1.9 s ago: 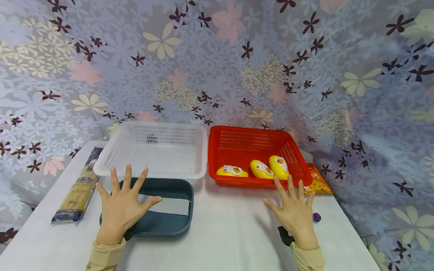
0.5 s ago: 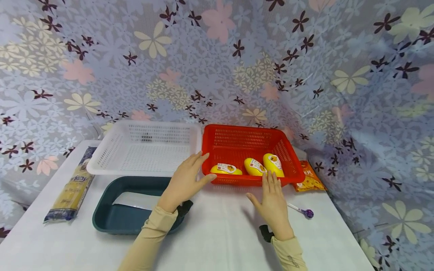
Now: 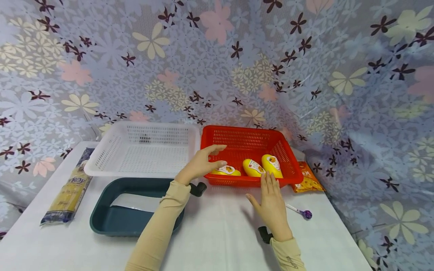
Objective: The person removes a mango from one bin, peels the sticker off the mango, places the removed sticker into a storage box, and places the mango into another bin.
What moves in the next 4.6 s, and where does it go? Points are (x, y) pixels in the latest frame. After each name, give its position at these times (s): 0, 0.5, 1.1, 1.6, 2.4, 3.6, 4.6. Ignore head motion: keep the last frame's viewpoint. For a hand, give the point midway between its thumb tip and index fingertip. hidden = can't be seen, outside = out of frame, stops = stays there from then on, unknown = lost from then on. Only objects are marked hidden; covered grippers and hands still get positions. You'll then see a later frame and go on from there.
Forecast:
yellow mango: (227, 172) (227, 172) (227, 172) (227, 172) (230, 172) (235, 162) (241, 164)
white printed fruit sticker: (226, 169) (226, 169) (226, 169) (226, 169) (228, 168) (235, 155) (238, 156)
left hand: (232, 155) (235, 145) (241, 148) (243, 156) (242, 168) (244, 158) (248, 161)

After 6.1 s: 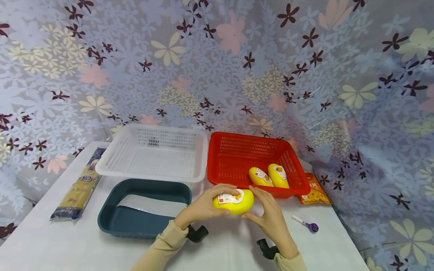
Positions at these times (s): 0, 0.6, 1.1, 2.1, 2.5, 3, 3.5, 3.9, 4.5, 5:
yellow mango: (233, 202) (226, 211) (221, 217) (220, 220) (221, 220) stops
white printed fruit sticker: (231, 197) (223, 209) (220, 214) (219, 217) (220, 217) stops
left hand: (241, 203) (234, 213) (227, 222) (223, 221) (223, 218) (222, 217) (221, 222) (220, 223) (221, 217) (222, 217)
right hand: (251, 200) (238, 208) (235, 212) (228, 216) (225, 217) (228, 216) (228, 216) (228, 216) (228, 216) (225, 218)

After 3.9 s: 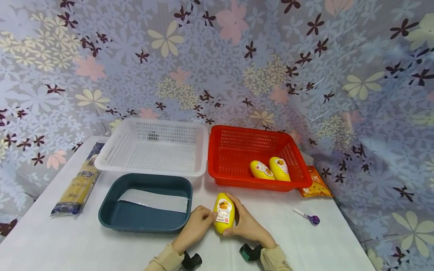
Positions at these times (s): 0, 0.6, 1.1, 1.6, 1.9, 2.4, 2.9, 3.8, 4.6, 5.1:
yellow mango: (224, 214) (225, 213) (224, 212) (225, 211) (224, 212) (220, 214) (218, 217) (213, 219) stops
white printed fruit sticker: (224, 211) (224, 211) (224, 211) (224, 211) (223, 209) (220, 210) (209, 192) (200, 188) (181, 187) (163, 181)
left hand: (222, 217) (222, 211) (223, 211) (223, 208) (223, 206) (223, 206) (207, 192) (196, 187) (180, 185) (163, 180)
right hand: (229, 211) (229, 210) (226, 212) (223, 212) (222, 213) (219, 215) (219, 214) (225, 203) (209, 195) (194, 195)

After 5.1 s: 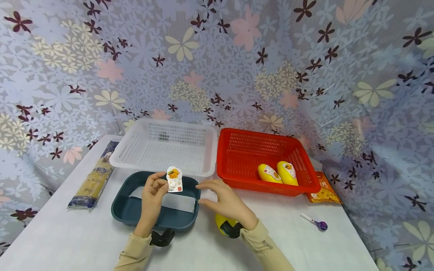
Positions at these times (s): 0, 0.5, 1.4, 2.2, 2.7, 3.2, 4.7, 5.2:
white printed fruit sticker: (174, 179) (167, 176) (154, 176) (154, 176) (150, 177) (147, 176) (156, 177) (153, 176)
white backing paper strip: (165, 199) (165, 199) (165, 199) (165, 199) (161, 199) (161, 200) (167, 190) (167, 193)
left hand: (174, 179) (166, 176) (153, 175) (153, 176) (149, 176) (146, 176) (156, 173) (155, 173)
right hand: (203, 194) (189, 190) (178, 191) (175, 194) (174, 194) (174, 194) (183, 196) (180, 199)

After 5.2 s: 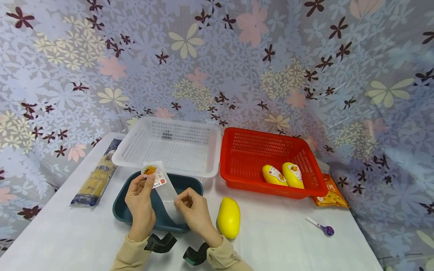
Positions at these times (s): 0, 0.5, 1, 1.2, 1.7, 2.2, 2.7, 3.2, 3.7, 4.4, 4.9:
white printed fruit sticker: (155, 176) (155, 175) (188, 185) (192, 185) (196, 183) (198, 192) (193, 197) (192, 194) (190, 189) stops
white backing paper strip: (168, 193) (166, 194) (188, 202) (188, 202) (191, 198) (192, 204) (186, 206) (185, 205) (184, 202) (186, 201) (180, 203)
left hand: (157, 174) (163, 175) (192, 184) (194, 183) (195, 188) (198, 195) (192, 199) (186, 197) (197, 194) (201, 192) (189, 179)
right hand: (182, 200) (179, 202) (197, 188) (201, 187) (204, 186) (207, 187) (215, 183) (236, 189) (234, 202) (226, 209) (227, 209)

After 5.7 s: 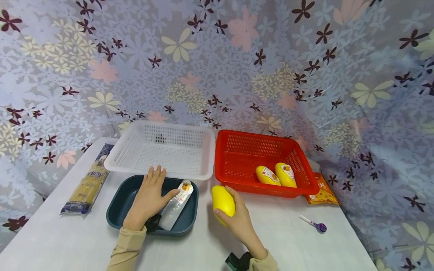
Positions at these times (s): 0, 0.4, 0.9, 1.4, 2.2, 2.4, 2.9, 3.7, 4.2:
yellow mango: (223, 205) (219, 184) (204, 162) (190, 154) (141, 155) stops
right hand: (225, 197) (222, 177) (208, 154) (195, 146) (193, 143) (193, 143) (188, 143) (205, 154) (223, 168)

